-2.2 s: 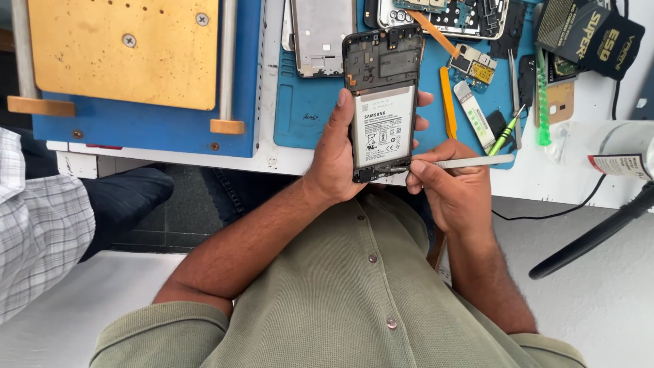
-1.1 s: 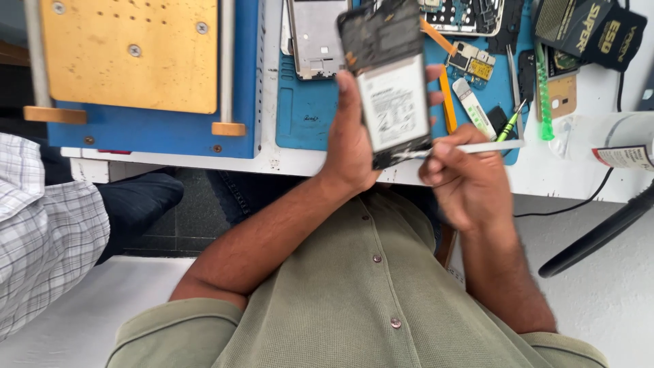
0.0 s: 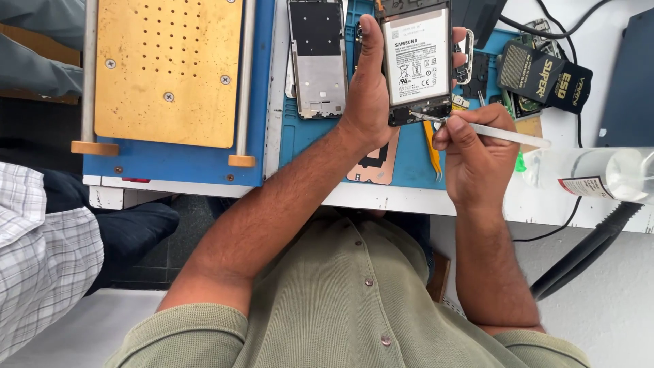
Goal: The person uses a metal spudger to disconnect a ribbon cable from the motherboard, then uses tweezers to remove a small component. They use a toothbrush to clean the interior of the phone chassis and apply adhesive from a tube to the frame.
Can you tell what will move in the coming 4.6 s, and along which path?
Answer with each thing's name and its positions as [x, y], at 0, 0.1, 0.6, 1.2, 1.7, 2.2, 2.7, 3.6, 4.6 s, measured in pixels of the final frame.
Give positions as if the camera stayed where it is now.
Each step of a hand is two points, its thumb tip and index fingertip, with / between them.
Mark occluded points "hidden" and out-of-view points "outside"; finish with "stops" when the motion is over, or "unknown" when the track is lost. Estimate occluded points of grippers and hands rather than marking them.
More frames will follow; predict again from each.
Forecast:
phone chassis with Samsung battery: [416, 43] [423, 45] [473, 35] [653, 2] [530, 26] outside [598, 20] outside [621, 21]
flat metal spudger: [480, 130] [489, 135] [536, 145] outside [639, 117] outside outside outside outside
small silver speaker module: hidden hidden hidden [615, 74] [508, 98] [542, 71] [572, 89] [640, 105] [588, 108]
small black speaker cover: [402, 116] [408, 119] [449, 120] [616, 76] [559, 78] [614, 70] outside hidden hidden
left hand: [364, 31]/[433, 16] [371, 33]/[442, 18] [414, 25]/[494, 9] outside [489, 4]/outside outside outside/[618, 3] outside [628, 7]/outside
right hand: [454, 121]/[463, 122] [466, 121]/[473, 123] [517, 125]/[525, 128] [631, 112]/[641, 112] [625, 93]/[632, 94] [622, 84]/[632, 82] outside outside [640, 141]/[645, 135]

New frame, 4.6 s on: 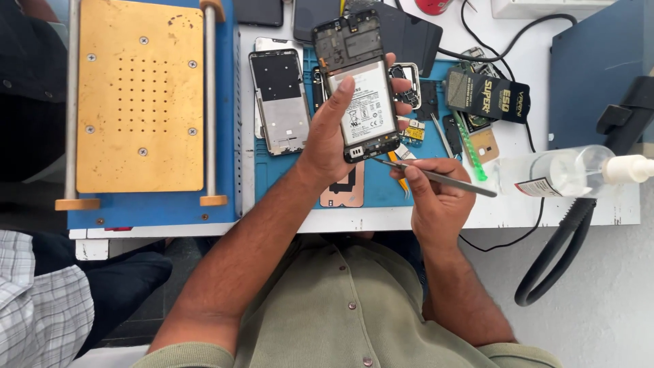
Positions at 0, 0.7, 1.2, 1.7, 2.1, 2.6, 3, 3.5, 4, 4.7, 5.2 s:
phone chassis with Samsung battery: [358, 87] [318, 92] [335, 88] [356, 87] [349, 78] [369, 91] [357, 87] [346, 77] [349, 93] [363, 98] [351, 90]
flat metal spudger: [434, 177] [391, 172] [395, 153] [395, 140] [410, 142] [404, 147] [416, 149] [422, 157] [412, 150] [399, 149] [408, 147]
small silver speaker module: [357, 152] [318, 155] [327, 155] [336, 150] [344, 145] [346, 148] [349, 151] [347, 143] [344, 155] [348, 160] [346, 153]
left hand: [345, 81]/[387, 60] [306, 91]/[350, 67] [332, 93]/[369, 70] [362, 109]/[384, 91] [346, 81]/[380, 59] [369, 111]/[396, 91] [351, 89]/[387, 68] [333, 71]/[374, 55] [343, 94]/[376, 74] [363, 109]/[389, 97] [347, 89]/[380, 70]
right hand: [412, 171]/[418, 165] [374, 163]/[378, 160] [385, 148]/[388, 147] [385, 136]/[389, 138] [401, 136]/[403, 136] [397, 142]/[401, 145] [407, 143]/[409, 142] [398, 149]/[403, 146] [388, 146]/[388, 147] [398, 139]/[396, 157] [408, 138]/[404, 159]

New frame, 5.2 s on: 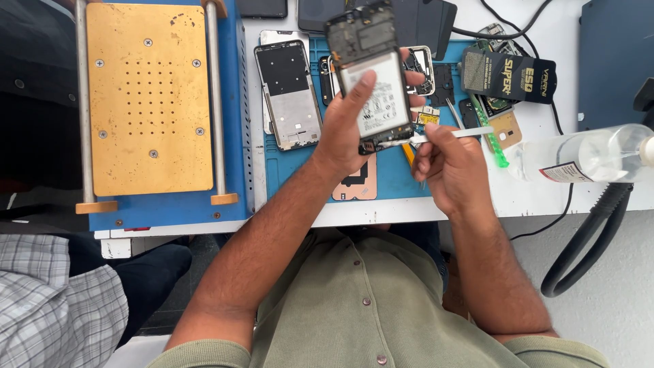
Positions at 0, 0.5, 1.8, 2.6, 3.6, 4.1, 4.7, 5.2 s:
phone chassis with Samsung battery: [372, 78] [364, 77] [332, 135] [363, 162] [350, 169] stops
flat metal spudger: [434, 137] [410, 159] [563, 183] [579, 224] [416, 197] [370, 132] [290, 183] [290, 183]
small silver speaker module: [368, 146] [361, 147] [467, 164] [461, 185] [385, 175] [354, 150] [325, 154] [315, 161]
left hand: [367, 78]/[403, 55] [353, 80]/[386, 51] [353, 146]/[352, 128] [400, 190]/[367, 133] [381, 188]/[382, 169] [355, 159]/[356, 141] [328, 163]/[327, 145] [319, 170]/[317, 153]
right hand: [435, 127]/[431, 150] [405, 150]/[396, 138] [465, 165]/[466, 161] [463, 185]/[461, 183] [396, 174]/[394, 174] [392, 139]/[380, 138] [364, 99]/[363, 91] [355, 101]/[360, 99]

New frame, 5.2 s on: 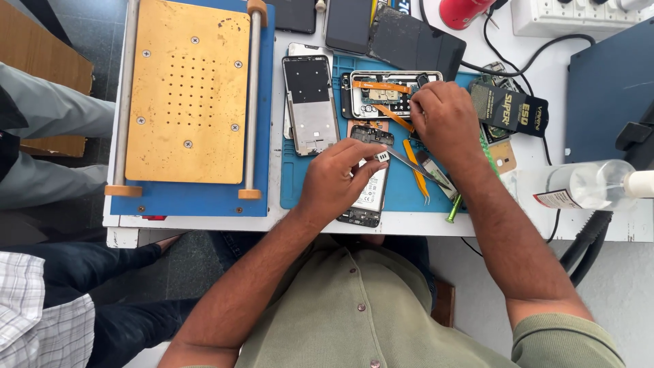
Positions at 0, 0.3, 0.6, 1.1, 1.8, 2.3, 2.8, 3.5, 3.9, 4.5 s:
small silver speaker module: [382, 156] [382, 157] [382, 155] [382, 156] [396, 160] [397, 162] [394, 166] stops
small black speaker cover: hidden hidden hidden hidden [420, 153] [410, 160] [398, 165] stops
left hand: [385, 166]/[385, 149] [384, 166]/[385, 149] [385, 165]/[384, 148] [385, 165]/[383, 148] [396, 171]/[398, 153] [395, 172]/[398, 154] [391, 175]/[395, 160] [397, 179]/[402, 164] [391, 177]/[398, 168] [388, 172]/[395, 167]
right hand: [412, 106]/[417, 104] [426, 84]/[429, 83] [433, 74]/[426, 72] [421, 99]/[415, 91] [432, 154]/[427, 143] [418, 164]/[418, 153] [399, 176]/[405, 163] [402, 178]/[408, 171] [393, 182]/[401, 172] [395, 177]/[403, 168]

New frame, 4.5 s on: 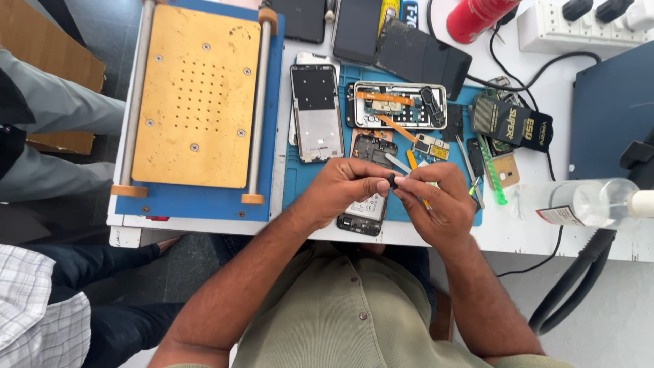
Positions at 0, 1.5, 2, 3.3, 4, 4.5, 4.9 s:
right hand: [394, 190]/[401, 181] [404, 183]/[403, 175] [400, 183]/[401, 174] [410, 183]/[405, 169] [404, 184]/[404, 174] [408, 190]/[406, 176] [404, 194]/[410, 183]

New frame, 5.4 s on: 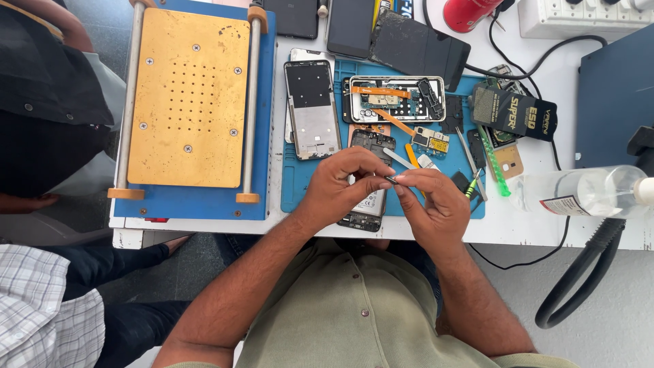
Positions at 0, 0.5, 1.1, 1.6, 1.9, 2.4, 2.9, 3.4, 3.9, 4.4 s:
small silver speaker module: [390, 180] [391, 183] [407, 206] [426, 219] [429, 223] [424, 209] [421, 187] [416, 179] [419, 188] [423, 197]
small black speaker cover: [391, 179] [392, 182] [407, 206] [427, 219] [430, 224] [424, 210] [421, 187] [416, 179] [419, 188] [422, 197]
left hand: [388, 185]/[388, 174] [384, 187]/[391, 174] [396, 204]/[409, 194] [413, 220]/[423, 207] [417, 224]/[427, 213] [414, 211]/[421, 198] [412, 192]/[418, 179] [407, 187]/[412, 172] [412, 196]/[416, 183] [410, 194]/[421, 186]
right hand: [398, 189]/[402, 180] [392, 192]/[400, 183] [419, 212]/[429, 195] [428, 230]/[437, 208] [432, 234]/[439, 216] [428, 214]/[439, 203] [430, 194]/[433, 180] [424, 186]/[426, 176] [424, 195]/[426, 184] [439, 198]/[433, 187]

